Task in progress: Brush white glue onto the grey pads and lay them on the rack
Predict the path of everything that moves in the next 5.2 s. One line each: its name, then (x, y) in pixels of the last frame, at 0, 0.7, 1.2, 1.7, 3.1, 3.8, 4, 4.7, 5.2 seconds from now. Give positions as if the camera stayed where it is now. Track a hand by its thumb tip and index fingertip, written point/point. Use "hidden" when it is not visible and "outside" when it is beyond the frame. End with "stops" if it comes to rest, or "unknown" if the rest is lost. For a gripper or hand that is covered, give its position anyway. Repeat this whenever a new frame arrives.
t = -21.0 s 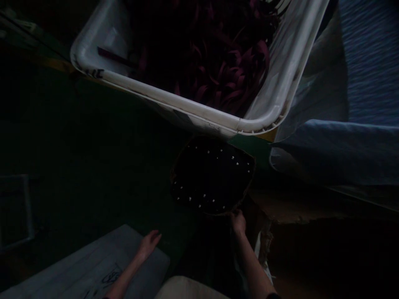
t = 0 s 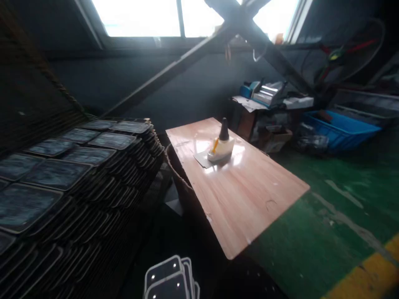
stack of grey pads with pale edges: hidden hidden (141, 173) (174, 145) (183, 143) (183, 143) (183, 141) stops
yellow-handled glue brush: (215, 146) (215, 146) (215, 146) (217, 145) (206, 145) (212, 151) (212, 154) (209, 143) (194, 132)

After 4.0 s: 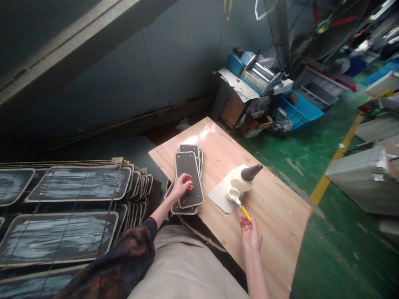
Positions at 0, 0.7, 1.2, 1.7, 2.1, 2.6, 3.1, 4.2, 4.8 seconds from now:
yellow-handled glue brush: (244, 211) (239, 198) (221, 190) (213, 196) (203, 186) (193, 161) (190, 176) (177, 179) (174, 195)
left hand: (191, 182)/(190, 183) (167, 202)/(167, 207) (196, 234)/(198, 235) (170, 228)/(175, 225) (164, 208)/(161, 212) (169, 198)/(164, 204) stops
right hand: (251, 217)/(250, 218) (247, 207)/(246, 203) (230, 199)/(228, 194) (222, 203)/(220, 199) (209, 190)/(208, 185) (189, 165)/(190, 162) (185, 176)/(185, 173) (174, 181)/(173, 180) (172, 197)/(171, 196)

